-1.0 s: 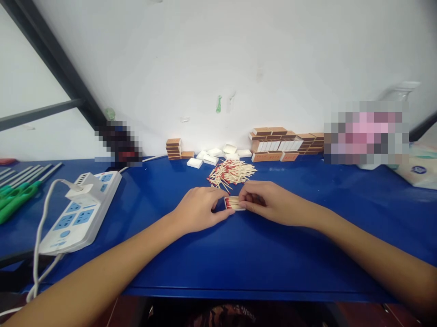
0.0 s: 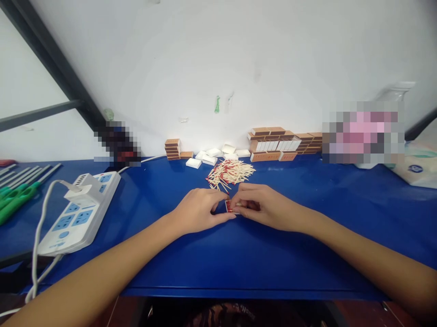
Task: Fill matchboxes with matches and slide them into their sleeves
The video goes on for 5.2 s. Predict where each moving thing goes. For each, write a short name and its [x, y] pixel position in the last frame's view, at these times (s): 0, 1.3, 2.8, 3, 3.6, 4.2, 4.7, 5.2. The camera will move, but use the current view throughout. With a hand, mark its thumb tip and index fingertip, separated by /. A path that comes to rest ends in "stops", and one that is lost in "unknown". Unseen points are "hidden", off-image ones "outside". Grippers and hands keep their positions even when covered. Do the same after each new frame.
red-tipped match: hidden hidden hidden hidden hidden [238, 188] [239, 185] [230, 196]
left hand: [235, 216]/[224, 210] [234, 216]/[229, 206] [232, 217]/[228, 208] [232, 217]/[229, 207] [231, 211]/[228, 200] [230, 211]/[227, 202] [231, 212]/[228, 201] [230, 208]/[225, 203]
right hand: [235, 209]/[234, 213] [236, 204]/[240, 206] [241, 192]/[255, 197] [240, 194]/[235, 193] [243, 187]/[237, 184] [242, 186]/[239, 187] [239, 187]/[244, 186] [234, 199]/[236, 200]

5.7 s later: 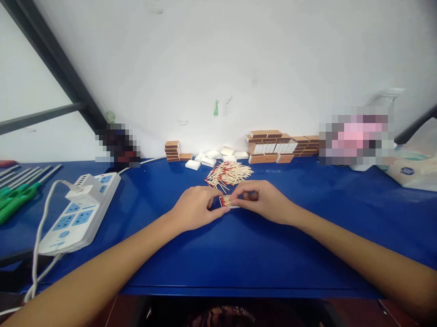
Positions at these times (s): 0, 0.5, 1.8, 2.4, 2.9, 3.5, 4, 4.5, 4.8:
white matchbox tray: [228, 202] [228, 202] [230, 203] [230, 202] [230, 202] [227, 194] [220, 184] stops
brown matchbox sleeve: hidden hidden [314, 139] [316, 135] [311, 134] [296, 131] [237, 176] [239, 179] [234, 181]
left hand: [229, 208]/[224, 202] [229, 208]/[224, 203] [228, 208]/[224, 202] [227, 209]/[224, 201] [228, 209]/[225, 201] [225, 202]/[220, 196] [220, 191]/[215, 181] [221, 193]/[217, 182] [225, 196]/[219, 182]
right hand: [229, 202]/[231, 205] [229, 201]/[232, 204] [311, 141]/[315, 143] [314, 140]/[322, 137] [318, 137]/[316, 141] [299, 134]/[303, 137] [244, 176]/[248, 181] [244, 180]/[248, 177] [240, 183]/[236, 174]

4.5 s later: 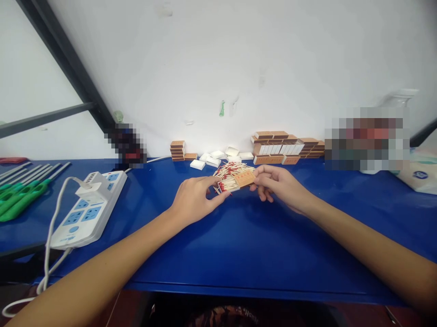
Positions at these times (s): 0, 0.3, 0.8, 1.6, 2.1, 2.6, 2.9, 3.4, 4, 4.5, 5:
brown matchbox sleeve: [245, 179] [240, 181] [230, 183] [178, 139] stops
white matchbox tray: hidden hidden hidden hidden hidden hidden hidden [214, 159] [232, 207] [234, 206] [232, 213]
left hand: [227, 193]/[223, 181] [232, 195]/[225, 182] [230, 196]/[223, 180] [174, 140]/[175, 133] [210, 174]/[207, 173] [215, 194]/[208, 195] [215, 197]/[208, 198] [214, 196]/[205, 199] [234, 219]/[225, 201] [230, 215]/[224, 206] [227, 222]/[221, 212]
right hand: [250, 180]/[255, 178] [246, 183]/[242, 174] [237, 199]/[229, 172] [248, 193]/[241, 194] [255, 183]/[252, 185] [260, 166]/[259, 170] [242, 156]/[240, 157] [213, 163]/[215, 161] [241, 210]/[243, 213] [244, 192]/[249, 196] [237, 186]/[226, 188]

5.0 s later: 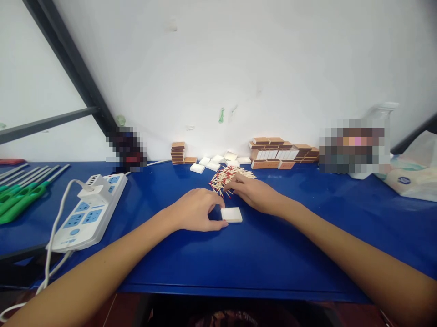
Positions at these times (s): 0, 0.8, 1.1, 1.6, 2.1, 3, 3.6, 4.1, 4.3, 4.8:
white matchbox tray: [231, 215] [233, 215] [232, 209] [232, 212] [232, 203] [226, 200] [229, 204] stops
left hand: [227, 225]/[221, 214] [228, 223]/[224, 213] [228, 217]/[223, 209] [229, 219]/[225, 211] [226, 212]/[225, 199] [225, 209]/[220, 201] [225, 212]/[224, 203] stops
right hand: [236, 190]/[225, 191] [237, 198]/[242, 201] [235, 199]/[239, 202] [238, 200]/[240, 200] [241, 185]/[232, 184] [232, 203]/[229, 205] [232, 206]/[236, 209] [234, 204]/[237, 209] [234, 205]/[239, 210] [234, 206]/[239, 212]

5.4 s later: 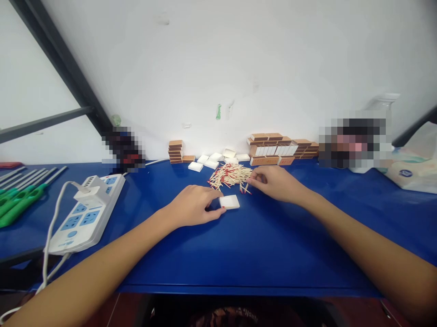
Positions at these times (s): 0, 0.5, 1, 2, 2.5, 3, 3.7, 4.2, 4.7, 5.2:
small bunch of matches: [245, 191] [246, 191] [244, 191] [247, 191] [242, 192] [242, 194] [242, 193] [232, 198] [229, 200] [229, 204]
right hand: [248, 180]/[256, 186] [246, 186]/[242, 192] [244, 190]/[248, 190] [245, 183]/[251, 185] [242, 191]/[247, 191] [245, 192]/[249, 195] [245, 191]/[251, 195] [240, 196]/[242, 201] [234, 199]/[233, 201] [232, 201]/[233, 203]

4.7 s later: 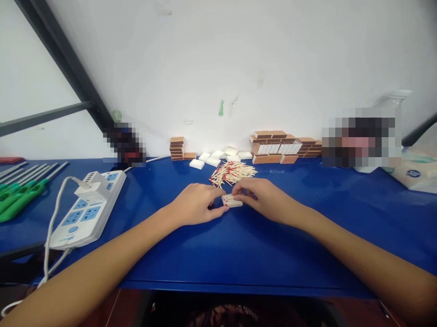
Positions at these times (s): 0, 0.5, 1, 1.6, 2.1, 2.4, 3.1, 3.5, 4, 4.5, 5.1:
white matchbox tray: [231, 201] [230, 200] [229, 202] [231, 201] [230, 202] [232, 202] [228, 204] [235, 221] [237, 221] [225, 207] [227, 211]
small bunch of matches: hidden hidden hidden hidden hidden hidden hidden [218, 185] [227, 192] [232, 195] [231, 196]
left hand: [226, 208]/[221, 204] [225, 207]/[222, 202] [225, 208]/[223, 203] [225, 208]/[223, 202] [225, 208]/[225, 201] [225, 208]/[226, 201] [223, 210]/[221, 205] [226, 228]/[221, 221] [229, 229]/[225, 222] [219, 214]/[216, 208] [221, 193]/[220, 190]
right hand: [236, 197]/[235, 199] [234, 199]/[235, 200] [235, 197]/[236, 202] [241, 197]/[241, 204] [236, 196]/[236, 200] [250, 180]/[251, 182] [232, 200]/[235, 205] [228, 187]/[213, 187] [230, 192]/[232, 193] [242, 193]/[246, 196] [241, 195]/[244, 198]

